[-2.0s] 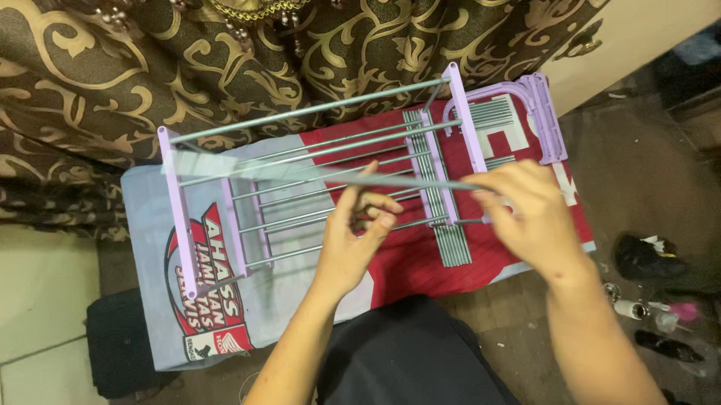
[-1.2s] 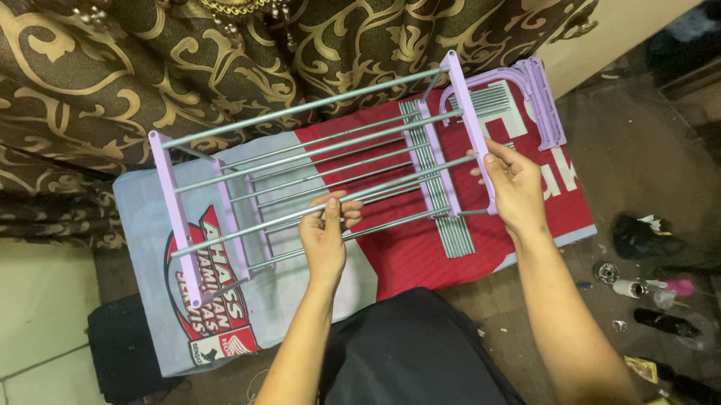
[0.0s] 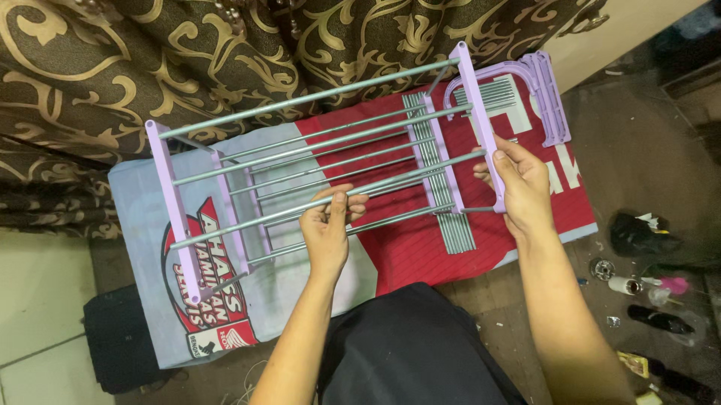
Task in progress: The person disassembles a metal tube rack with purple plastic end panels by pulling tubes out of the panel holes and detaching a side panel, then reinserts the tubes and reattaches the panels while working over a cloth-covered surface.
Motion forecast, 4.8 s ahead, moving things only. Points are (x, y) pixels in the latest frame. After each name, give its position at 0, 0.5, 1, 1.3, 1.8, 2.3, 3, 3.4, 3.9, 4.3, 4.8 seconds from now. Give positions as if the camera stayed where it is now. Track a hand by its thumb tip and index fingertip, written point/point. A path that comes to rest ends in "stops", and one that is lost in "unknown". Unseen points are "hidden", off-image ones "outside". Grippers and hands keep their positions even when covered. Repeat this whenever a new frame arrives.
metal tube rack with purple end panels: (331, 172) (327, 176) (249, 217) (257, 210) (263, 212) (278, 207) (295, 199) (300, 194) (308, 188) (312, 185) (320, 183)
long grey metal tube: (327, 200) (338, 188) (335, 188) (342, 186) stops
left hand: (340, 192)/(351, 187) (345, 184)/(362, 180) (102, 250)/(134, 242) (124, 249)/(152, 240) (118, 257)/(143, 251) (115, 255)/(146, 249) (116, 252)/(149, 244) (116, 250)/(148, 242) stops
right hand: (495, 153)/(486, 136) (491, 162)/(486, 148) (195, 253)/(188, 238) (109, 270)/(106, 257) (117, 276)/(109, 264) (121, 271)/(116, 261) stops

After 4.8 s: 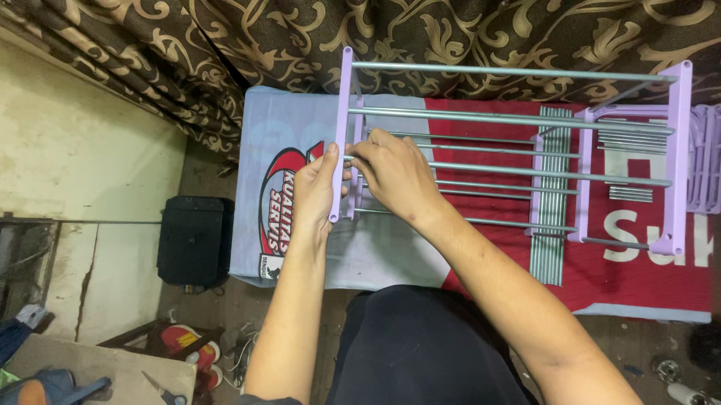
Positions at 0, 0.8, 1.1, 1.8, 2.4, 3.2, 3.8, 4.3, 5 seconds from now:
metal tube rack with purple end panels: (498, 156) (464, 161) (464, 161) (464, 161) (464, 161) (465, 164) (474, 164) (485, 161) (518, 154)
long grey metal tube: hidden hidden hidden outside (523, 218) (504, 218) (503, 220) (503, 215) (520, 221)
left hand: (333, 147)/(351, 149) (363, 167)/(363, 152) (505, 203)/(510, 192) (612, 228)/(619, 217) (497, 217)/(503, 214) (502, 218)/(509, 215) (505, 220)/(510, 216) (510, 219)/(515, 216) (436, 267)/(436, 255)
right hand: (354, 162)/(350, 152) (633, 214)/(644, 209) (595, 227)/(606, 223) outside (698, 233)/(711, 222) (689, 252)/(698, 230) (687, 252)/(694, 230) (694, 248)/(700, 228) (710, 245)/outside

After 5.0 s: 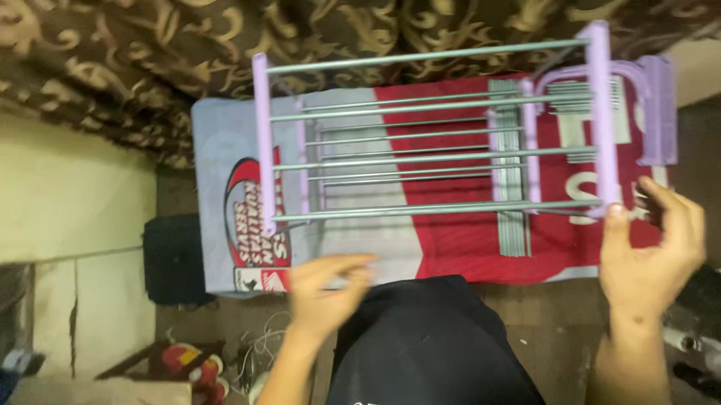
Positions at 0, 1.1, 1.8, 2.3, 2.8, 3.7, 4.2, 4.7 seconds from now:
metal tube rack with purple end panels: (426, 144) (395, 148) (396, 151) (397, 150) (419, 141) (410, 149) stops
long grey metal tube: (435, 158) (435, 158) (435, 158) (435, 158) (428, 160) (416, 162) stops
long grey metal tube: (437, 210) (417, 218) (418, 217) (413, 219) (432, 210) (420, 213) stops
left hand: (362, 267)/(361, 255) (252, 223)/(266, 223) (246, 222)/(264, 219) (180, 144)/(213, 105) (225, 122)/(250, 88) (261, 89)/(238, 50) (610, 274)/(619, 257) (599, 235)/(595, 229)
right hand: (611, 210)/(634, 187) (250, 230)/(247, 218) (247, 233)/(246, 218) unknown

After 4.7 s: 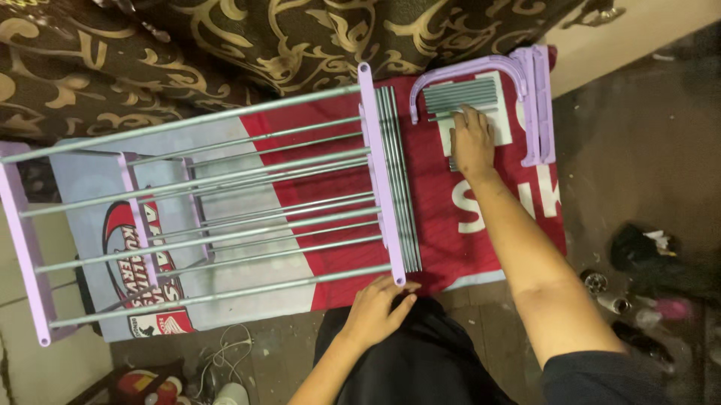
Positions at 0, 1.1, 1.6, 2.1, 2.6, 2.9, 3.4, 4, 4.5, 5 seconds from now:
metal tube rack with purple end panels: (214, 211) (214, 211) (214, 211) (214, 211) (214, 211) (214, 211) (214, 211) (228, 213) stops
short grey metal tube: hidden hidden hidden (479, 279) outside (176, 370) (308, 103) (343, 60) (324, 60) (356, 55)
short grey metal tube: (462, 110) (459, 125) (469, 128) (485, 222) (283, 270) (220, 228) (308, 1) (376, 19) (365, 27) (366, 39)
left hand: (411, 298)/(414, 287) (400, 283)/(398, 275) (390, 294)/(393, 287) (420, 386)/(412, 334) (248, 384)/(266, 360) (166, 336)/(189, 324) (260, 102)/(261, 96) (332, 87)/(326, 77) (336, 85)/(327, 77) (348, 78)/(342, 76)
right hand: (452, 128)/(454, 113) (445, 128)/(445, 110) (443, 126)/(445, 118) (494, 241)/(471, 223) outside/(179, 356) (197, 336)/(213, 321) (320, 66)/(332, 72) (351, 23)/(362, 23) (322, 35)/(325, 28) outside/(394, 47)

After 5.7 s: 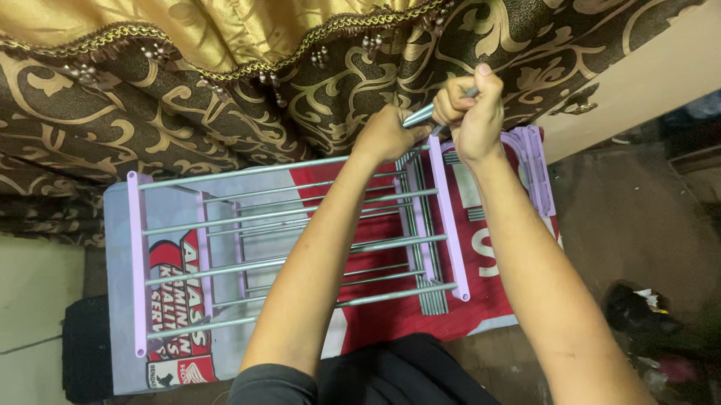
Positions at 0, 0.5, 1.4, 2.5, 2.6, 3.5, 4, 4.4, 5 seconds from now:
metal tube rack with purple end panels: (299, 245) (297, 246) (281, 301) (284, 285) (284, 286) (289, 265) (282, 291) (279, 313) outside
short grey metal tube: hidden (430, 64) (520, 232) (495, 294) (497, 293) (490, 302) (486, 285) (495, 274) (515, 268)
short grey metal tube: hidden (437, 82) (457, 255) (469, 295) (471, 297) (468, 296) (468, 297) (464, 303) (426, 357)
short grey metal tube: (421, 115) (431, 79) (443, 252) (468, 290) (469, 291) (464, 285) (466, 292) (459, 305) (405, 377)
left hand: (429, 133)/(417, 136) (427, 117)/(408, 120) (429, 297)/(430, 295) (461, 333)/(453, 309) (461, 332)/(454, 310) (459, 317)/(454, 311) (464, 333)/(458, 319) (467, 349)/(460, 335) outside
right hand: (488, 62)/(475, 108) (504, 64)/(466, 101) (603, 325)/(568, 314) (564, 375)/(531, 375) (566, 369)/(532, 371) (540, 332)/(521, 343) (539, 347)/(516, 352) outside/(529, 360) outside/(389, 403)

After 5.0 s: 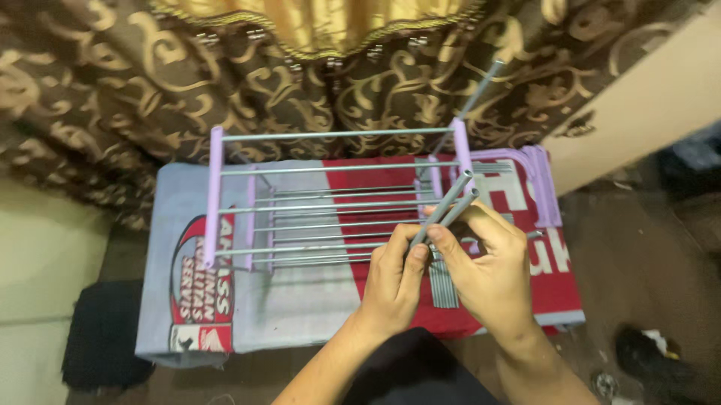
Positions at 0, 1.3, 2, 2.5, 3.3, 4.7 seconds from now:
metal tube rack with purple end panels: (338, 205) (269, 169) (266, 160) (268, 167) (306, 174) (310, 181)
long grey metal tube: (340, 206) (340, 206) (340, 206) (340, 206) (340, 206) (317, 194)
long grey metal tube: (342, 249) (342, 249) (342, 249) (342, 249) (342, 249) (318, 232)
short grey metal tube: (524, 236) (524, 236) hidden hidden hidden (455, 218)
short grey metal tube: (453, 216) (186, 87) (180, 92) (180, 91) (185, 101) (190, 105)
short grey metal tube: (440, 209) (164, 98) (173, 105) (174, 104) (166, 124) (154, 126)
left hand: (419, 243)/(427, 242) (178, 106)/(188, 106) (182, 110)/(197, 109) (182, 115)/(197, 112) (195, 137)/(201, 131) (162, 127)/(186, 117)
right hand: (429, 226)/(433, 208) (161, 35)/(174, 74) (143, 50)/(171, 87) (162, 52)/(161, 85) (202, 125)/(203, 121) (510, 117)/(501, 104)

